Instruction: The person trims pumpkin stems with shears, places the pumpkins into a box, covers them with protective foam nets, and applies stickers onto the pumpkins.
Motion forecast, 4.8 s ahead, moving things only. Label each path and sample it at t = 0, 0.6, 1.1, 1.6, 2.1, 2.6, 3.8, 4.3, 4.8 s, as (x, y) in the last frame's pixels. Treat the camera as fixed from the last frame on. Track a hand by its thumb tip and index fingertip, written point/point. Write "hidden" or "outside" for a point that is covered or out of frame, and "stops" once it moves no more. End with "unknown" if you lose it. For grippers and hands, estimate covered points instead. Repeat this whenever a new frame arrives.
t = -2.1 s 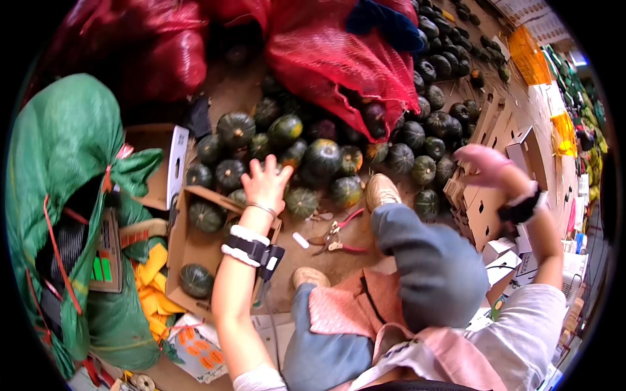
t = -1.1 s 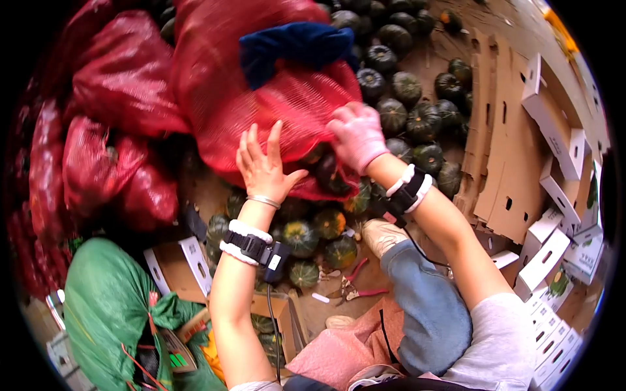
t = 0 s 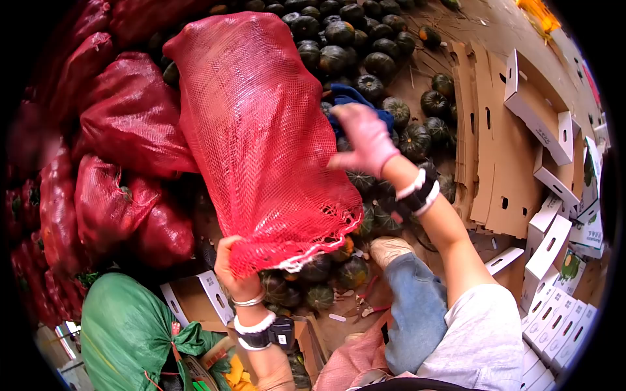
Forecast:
red mesh sack of pumpkins: (259, 137) (248, 157) (256, 151) (254, 148) (261, 158) (266, 141) (261, 123) (263, 183) (263, 183)
dark blue cloth: (354, 102) (376, 124) stops
green pumpkin with orange patch: (335, 59) (335, 59) (335, 59) hidden hidden hidden (346, 61) (295, 233) outside
left hand: (245, 242)/(242, 239) (273, 283)/(265, 290) (249, 257)/(236, 258) (226, 201)/(225, 193) (236, 171)/(242, 177) (277, 186)/(272, 182) (305, 187)/(297, 174) (250, 261)/(281, 213) outside
right hand: (337, 156)/(339, 111) (279, 198)/(285, 191) (338, 177)/(332, 170) (313, 118)/(306, 113) (305, 203)/(299, 197) (330, 141)/(327, 137) (345, 57)/(365, 52) (346, 261)/(335, 253) (382, 267)/(379, 252)

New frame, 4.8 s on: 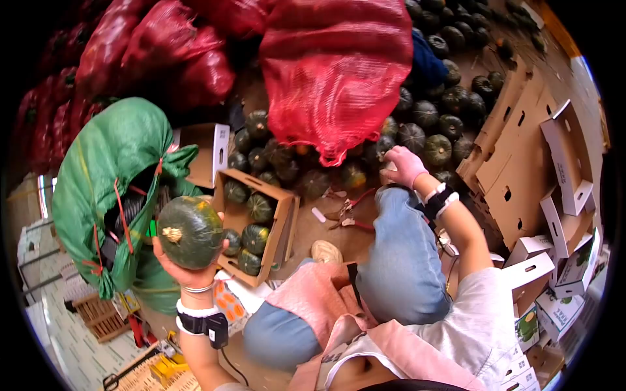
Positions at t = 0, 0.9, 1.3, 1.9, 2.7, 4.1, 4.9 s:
red-handled shears: (347, 213) (347, 213) (347, 213) (288, 219) (294, 197) (324, 229) (324, 229)
green pumpkin with orange patch: (190, 232) (254, 241) (249, 246) (244, 239) (238, 225) (230, 219) (230, 219)
yellow foam net: hidden hidden hidden hidden hidden (200, 259) outside
left hand: (153, 234)/(187, 199) (238, 242)/(250, 228) (233, 246)/(242, 231) (225, 249)/(237, 221) (241, 235)/(231, 207) (203, 267)/(198, 271) outside
right hand: (385, 172)/(389, 159) (368, 235)/(357, 198) (360, 233)/(351, 197) (307, 241)/(288, 209) (304, 212)/(294, 194) (468, 93)/(472, 70) outside

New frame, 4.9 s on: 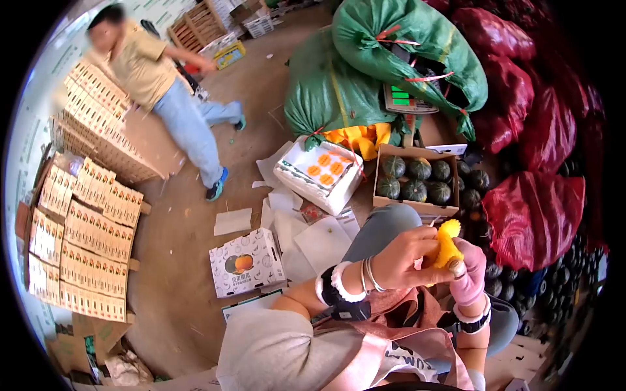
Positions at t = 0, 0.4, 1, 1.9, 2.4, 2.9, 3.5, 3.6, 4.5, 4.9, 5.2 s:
green pumpkin with orange patch: (419, 169) (419, 169) (419, 169) (419, 169) (419, 169) (419, 169) (419, 169) (419, 169) (421, 164) (419, 151) (419, 151)
dark green pumpkin: (438, 193) (438, 193) (438, 193) (438, 193) (422, 191) (418, 192) (418, 181) (419, 183) (444, 181) (438, 191) (436, 181)
yellow foam net: (447, 244) (455, 232) (452, 250) (444, 189) (424, 184) (419, 186) (420, 175) (420, 177) (441, 178) (435, 189) (434, 179)
left hand: (446, 275)/(433, 260) (430, 248)/(436, 239) (444, 243)/(448, 237) (441, 180)/(437, 181) (421, 175)/(419, 174) (409, 177)/(408, 178) (418, 197)/(419, 168) (417, 198)/(420, 168) (425, 180)/(428, 163) (399, 145)/(397, 138) (383, 139)/(377, 141)
right hand: (444, 265)/(447, 261) (459, 244)/(469, 227) (455, 244)/(451, 237) (453, 195)/(453, 198) (435, 188)/(436, 187) (432, 184)/(432, 184) (428, 196)/(431, 179) (428, 198)/(431, 181) (437, 195)/(442, 171) (431, 205)/(433, 182) (428, 194)/(433, 175)

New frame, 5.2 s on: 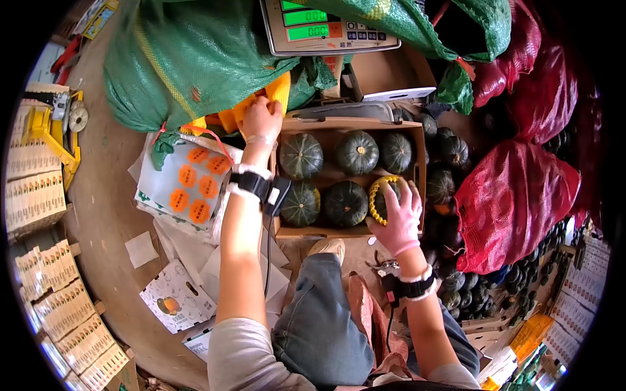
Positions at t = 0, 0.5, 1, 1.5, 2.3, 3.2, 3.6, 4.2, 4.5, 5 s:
green pumpkin with orange patch: (356, 152) (356, 152) (356, 152) (356, 152) (356, 152) (354, 208) (349, 210) (350, 211) (361, 205) (343, 149)
yellow foam net: (385, 198) (396, 192) stops
yellow foam net: (270, 98) (339, 226) (341, 239) (349, 255) (357, 168) (353, 199) (348, 208) (350, 208) (356, 201) (340, 146)
left hand: (281, 104)/(271, 109) (344, 245)/(334, 222) (317, 229)/(328, 220) (335, 254)/(336, 248) (360, 140)/(353, 135) (332, 180)/(326, 181) (322, 182)/(317, 176) (340, 238)/(348, 184) (340, 264)/(351, 186) (259, 135)/(253, 130)
right hand: (373, 219)/(383, 186) (338, 248)/(351, 238) (369, 251)/(361, 238) (348, 250)/(346, 239) (369, 160)/(363, 156) (378, 188)/(381, 184) (382, 187)/(385, 182) (372, 222)/(372, 195) (351, 226)/(392, 180) (333, 173)/(341, 128)

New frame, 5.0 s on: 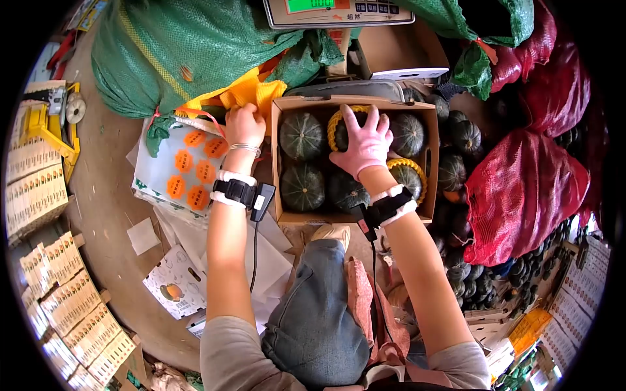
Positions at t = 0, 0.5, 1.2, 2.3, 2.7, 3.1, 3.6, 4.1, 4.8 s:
green pumpkin with orange patch: (350, 130) (365, 133) stops
dark green pumpkin: (301, 136) (301, 136) (301, 136) (301, 136) (348, 125) (365, 129) (359, 137) (361, 142) (312, 143)
yellow foam net: (346, 127) (369, 132) stops
yellow foam net: (245, 96) (311, 208) (330, 242) (305, 150) (339, 161) (363, 134) (357, 137) (359, 135) (312, 146)
left hand: (259, 115)/(253, 109) (310, 231)/(296, 203) (315, 234)/(320, 222) (306, 121)/(297, 116) (334, 129)/(331, 117) (352, 113)/(345, 107) (324, 103)/(318, 103) (358, 172)/(365, 113) (283, 170)/(303, 101)
right hand: (339, 155)/(348, 107) (299, 247)/(313, 226) (352, 242)/(338, 232) (321, 143)/(320, 139) (358, 162)/(363, 149) (389, 126)/(391, 119) (397, 116)/(405, 116) (384, 165)/(386, 128) (346, 164)/(343, 145)

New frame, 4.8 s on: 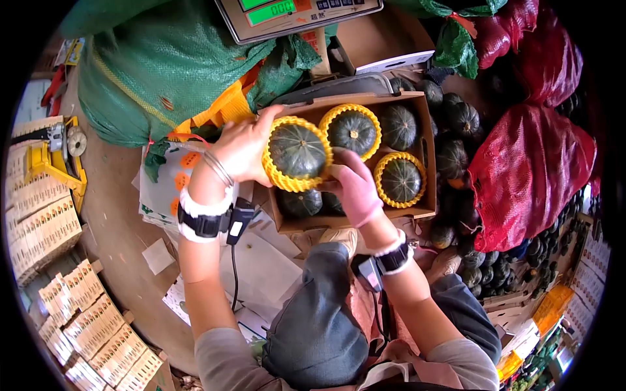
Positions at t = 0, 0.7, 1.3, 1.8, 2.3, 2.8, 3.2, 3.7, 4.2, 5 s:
dark green pumpkin: (334, 200) (334, 200) (334, 200) (334, 200) (334, 200) (334, 200) (334, 200) (334, 200) (350, 181) (349, 128)
yellow foam net: (296, 154) (268, 148) (295, 146) stops
yellow foam net: hidden hidden (230, 104) (313, 202) (313, 236) (329, 244) (340, 274) (353, 206) (354, 192) (348, 129)
left hand: (273, 182)/(282, 111) (263, 146)/(265, 118) (242, 123)/(239, 115) (302, 227)/(297, 218) (276, 234)/(293, 220) (324, 245)/(313, 241) (318, 275)/(328, 267) (337, 188)/(333, 182) (343, 167)/(338, 158) (315, 94)/(308, 95)
right hand: (334, 167)/(330, 148) (325, 182)/(324, 149) (332, 212)/(326, 196) (311, 233)/(327, 198) (343, 237)/(337, 229) (329, 235)/(326, 217) (361, 260)/(349, 259) (377, 198)/(375, 193) (375, 177)/(371, 171) (385, 105)/(392, 106)

